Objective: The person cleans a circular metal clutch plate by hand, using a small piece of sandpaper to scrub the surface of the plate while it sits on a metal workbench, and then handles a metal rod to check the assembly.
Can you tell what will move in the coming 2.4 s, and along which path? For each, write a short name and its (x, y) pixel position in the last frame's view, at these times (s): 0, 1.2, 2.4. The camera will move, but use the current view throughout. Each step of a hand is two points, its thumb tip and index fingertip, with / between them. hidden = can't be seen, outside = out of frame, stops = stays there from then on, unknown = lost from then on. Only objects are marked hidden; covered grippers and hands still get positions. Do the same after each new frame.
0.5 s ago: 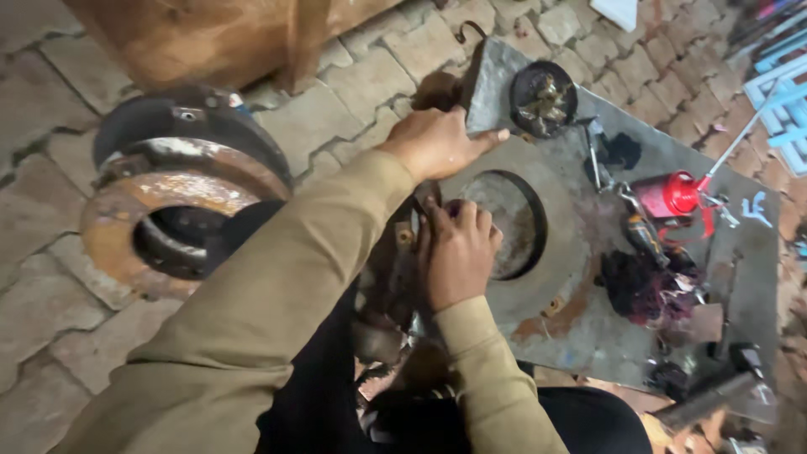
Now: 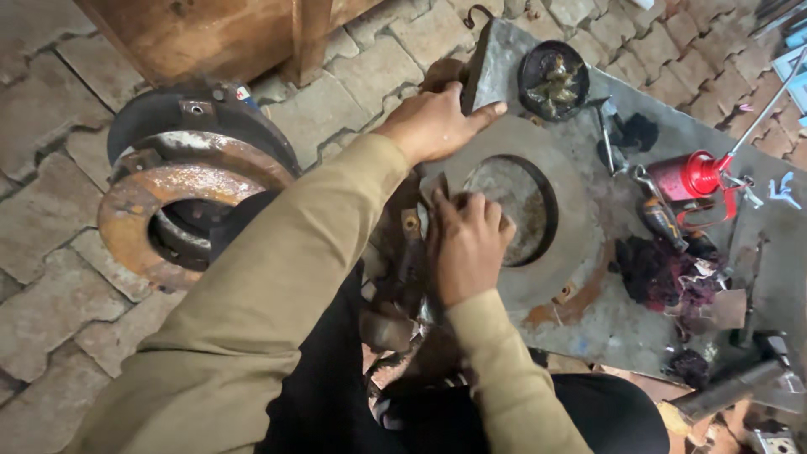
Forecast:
small piece of sandpaper: (434, 189) (457, 183) (468, 156)
left hand: (502, 109)/(451, 92) (480, 79)/(442, 95) (488, 75)/(452, 96)
right hand: (439, 226)/(437, 195) (456, 211)/(460, 181) (459, 179)/(460, 158)

